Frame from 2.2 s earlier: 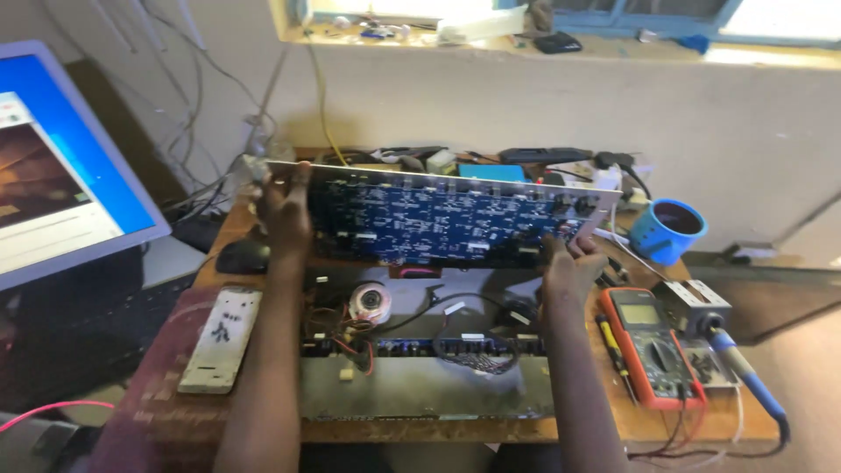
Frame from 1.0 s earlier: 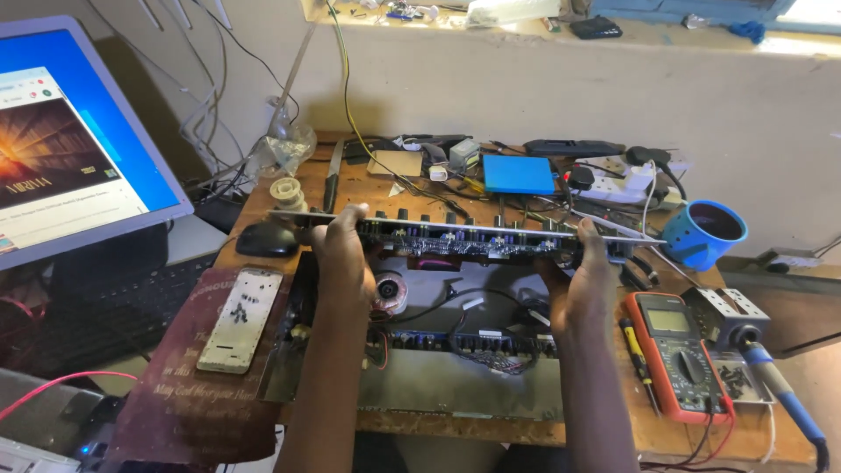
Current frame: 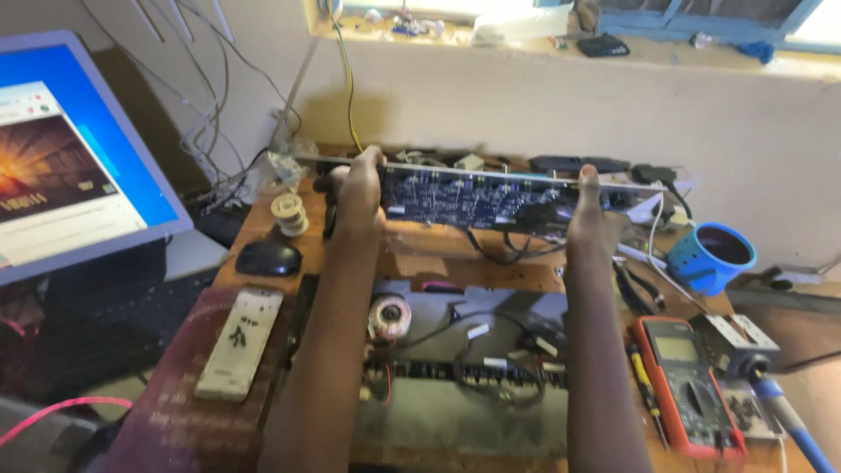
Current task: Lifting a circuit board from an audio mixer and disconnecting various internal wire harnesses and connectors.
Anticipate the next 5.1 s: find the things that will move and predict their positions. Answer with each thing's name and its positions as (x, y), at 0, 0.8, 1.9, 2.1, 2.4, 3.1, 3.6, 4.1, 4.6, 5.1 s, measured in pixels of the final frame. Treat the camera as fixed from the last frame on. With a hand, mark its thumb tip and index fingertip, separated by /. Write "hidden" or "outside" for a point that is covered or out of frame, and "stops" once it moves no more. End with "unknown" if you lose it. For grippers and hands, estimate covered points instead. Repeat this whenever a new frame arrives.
mixer faceplate with circuit board: (480, 194) (476, 192) (461, 202) (465, 207) (463, 210) (458, 213) stops
looped grey wire harness with white connector: (499, 392) (499, 392) (499, 392) (499, 392) (499, 392) (499, 392) (499, 392) (499, 392) (472, 363) (445, 334)
black and red cable with white connector: (536, 336) (536, 336) (536, 336) (536, 336) (536, 336) (536, 336) (536, 336) (515, 339) (494, 341) (489, 353)
left hand: (382, 158)/(372, 169) (384, 199)/(372, 194) (354, 216)/(332, 219) (359, 208)/(356, 223) (359, 215)/(354, 228) (367, 218)/(357, 227) (456, 333)/(460, 321) (471, 356)/(459, 323) (456, 336)/(454, 324) (423, 284)/(412, 281)
right hand: (576, 168)/(600, 220) (579, 217)/(584, 208) (585, 218)/(587, 220) (569, 241)/(560, 225) (567, 247)/(553, 248) (478, 251)/(505, 230) (452, 318)/(448, 314) (517, 325)/(504, 305) (508, 364)/(493, 349) (524, 374)/(494, 351)

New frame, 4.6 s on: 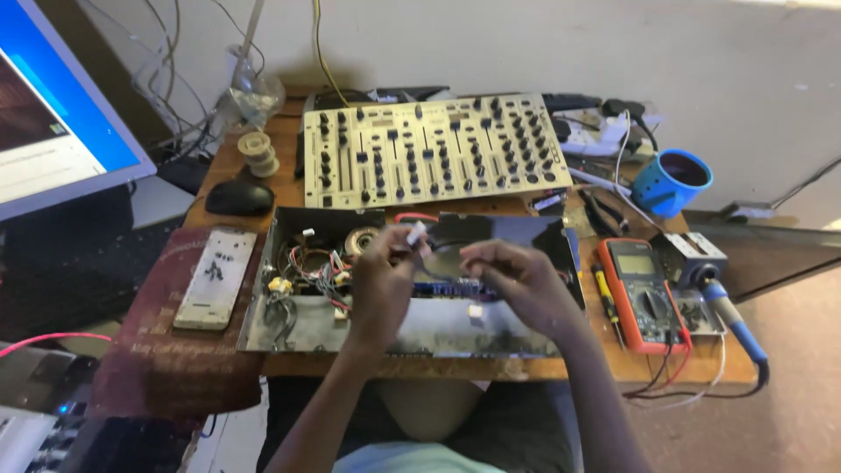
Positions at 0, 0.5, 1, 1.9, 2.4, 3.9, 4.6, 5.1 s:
looped grey wire harness with white connector: (440, 269) (413, 243) (412, 258) (495, 285) (488, 250) (426, 273) (383, 330) (383, 330)
black and red cable with white connector: (460, 247) (457, 264) (476, 246) (545, 234) (520, 239) hidden (449, 238) (477, 229)
multicoloured wire bundle: (328, 279) (328, 279) (328, 279) (328, 279) (328, 279) (328, 279) (331, 313) (315, 310)
left hand: (427, 253)/(424, 242) (393, 203)/(381, 199) (375, 213)/(376, 207) (506, 246)/(516, 216) (467, 192)/(476, 190) (469, 206)/(477, 199) (356, 293)/(338, 270) (333, 310)/(341, 300)
right hand: (475, 273)/(461, 260) (491, 286)/(463, 266) (488, 258)/(475, 244) (544, 222)/(534, 216) (531, 205)/(531, 187) (437, 272)/(449, 197) (423, 284)/(422, 260) (442, 246)/(446, 208)

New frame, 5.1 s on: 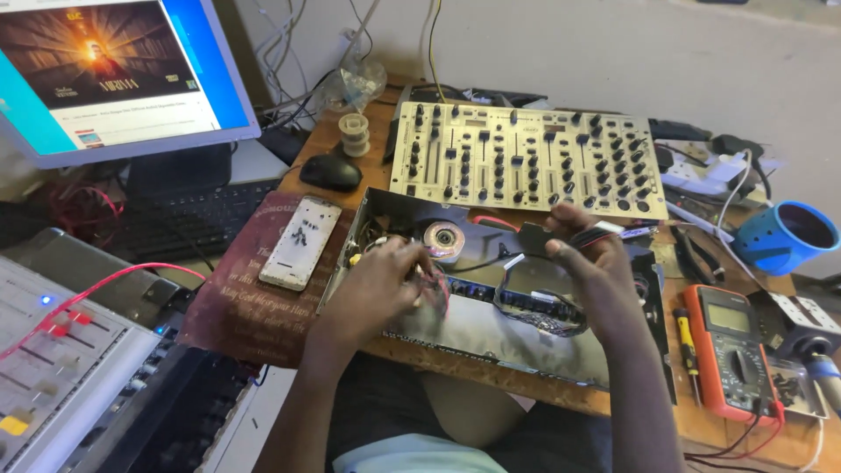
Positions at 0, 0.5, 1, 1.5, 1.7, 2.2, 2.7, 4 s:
black and red cable with white connector: (585, 238) (575, 247) (579, 261) (583, 278) stops
multicoloured wire bundle: (434, 282) (437, 246) (427, 264) (411, 257) (420, 249) (445, 244) (471, 237) (428, 264)
thin red wire with small white plug: hidden hidden hidden (395, 231) (406, 229) (367, 214) (352, 193) (379, 203)
left hand: (419, 288)/(427, 280) (432, 228)/(452, 224) (393, 255)/(430, 220) (378, 232)/(377, 215) (402, 224)/(405, 218) (355, 209)/(369, 193) (331, 180)/(336, 160) (363, 187)/(367, 179)
right hand: (545, 247)/(551, 212) (559, 265)/(569, 253) (531, 242)/(530, 216) (406, 286)/(419, 280) (432, 257)/(432, 251) (475, 258)/(466, 232) (480, 220)/(469, 201) (407, 306)/(404, 302)

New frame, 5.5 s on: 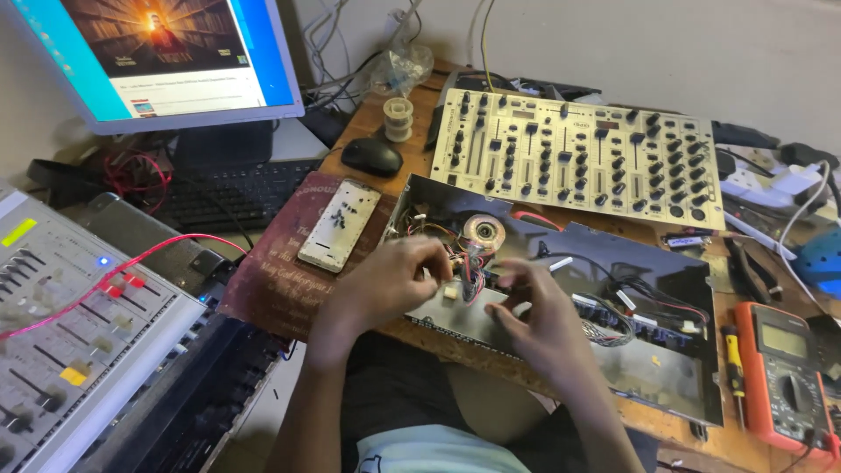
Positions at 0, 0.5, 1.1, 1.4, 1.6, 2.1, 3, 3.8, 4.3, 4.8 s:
multicoloured wire bundle: (472, 271) (474, 261) (435, 239) (435, 239) (435, 239) (435, 239) (435, 239) (435, 239) (435, 239) (444, 260)
thin red wire with small white plug: (427, 227) (429, 226) (446, 219) (429, 213) (423, 226) (447, 222) (435, 178) (437, 181) (455, 195) (441, 213)
left hand: (427, 286)/(444, 292) (423, 245)/(432, 252) (453, 229)/(467, 216) (432, 222)/(456, 188) (402, 210)/(422, 180) (442, 242)/(447, 236) (420, 167)/(424, 159) (423, 179)/(430, 175) (459, 209)/(456, 193) (450, 213)/(453, 201)
right hand: (489, 313)/(497, 268) (482, 282)/(479, 264) (421, 271)/(415, 262) (412, 262)/(417, 258) (447, 244)/(443, 247) (454, 234)/(446, 240) (455, 172)/(453, 174) (460, 175)/(455, 174) (468, 192)/(460, 186) (480, 275)/(471, 248)

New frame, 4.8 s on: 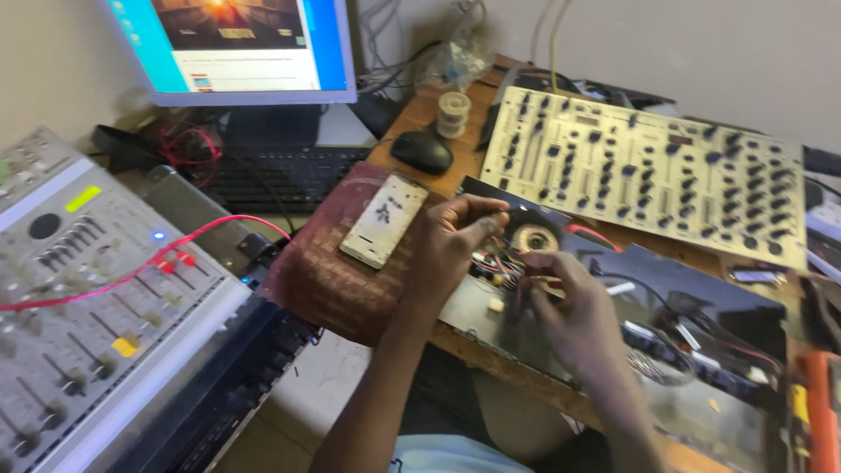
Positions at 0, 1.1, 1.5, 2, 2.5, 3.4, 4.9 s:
multicoloured wire bundle: (518, 286) (536, 293) (523, 292) stops
thin red wire with small white plug: (499, 223) (495, 225) (471, 205) (463, 198) (463, 202) (507, 200) (470, 236)
left hand: (507, 223)/(511, 211) (492, 231)/(492, 227) (458, 208)/(457, 202) (438, 198)/(444, 191) (440, 197)/(446, 190) (495, 203)/(498, 196) (567, 354)/(575, 354)
right hand: (531, 292)/(525, 262) (520, 326)/(513, 304) (517, 324)/(512, 306) (518, 318)/(512, 303) (525, 235)/(520, 212) (531, 191)/(528, 185) (551, 372)/(559, 359)

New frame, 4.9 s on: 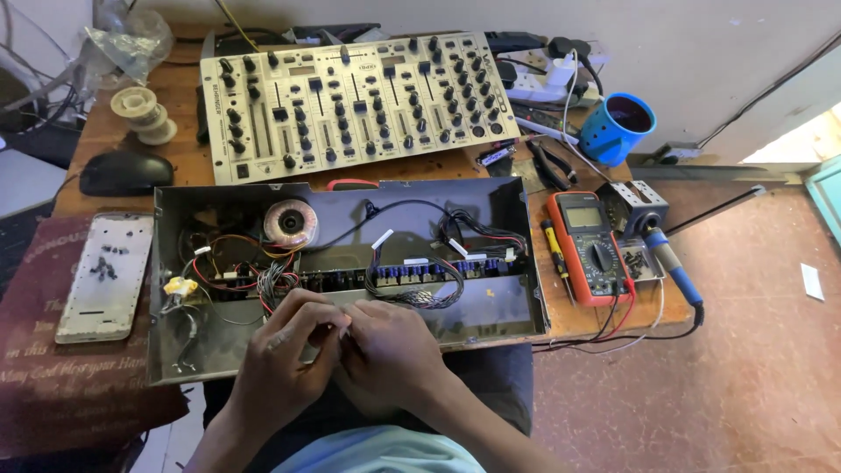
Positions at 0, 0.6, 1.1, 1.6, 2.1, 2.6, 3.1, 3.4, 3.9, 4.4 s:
open metal mixer chassis: (348, 276) (348, 276) (348, 276) (348, 276) (348, 276) (348, 276) (360, 269) (364, 270) (361, 266) (361, 277)
left hand: (337, 329)/(343, 325) (337, 335)/(341, 333) (354, 245)/(358, 242) (356, 230)/(363, 238) (364, 274)/(379, 253) (363, 268)/(376, 254) (281, 178)/(289, 154) (230, 183)/(202, 193) (212, 182)/(178, 185) (188, 205)/(175, 189)
right hand: (340, 350)/(343, 334) (347, 343)/(347, 342) (335, 311)/(353, 314) (379, 309)/(376, 298) (402, 301)/(396, 294) (401, 303)/(400, 296) (511, 201)/(531, 180) (502, 203)/(510, 196) (498, 201)/(507, 187) (508, 214)/(526, 183)

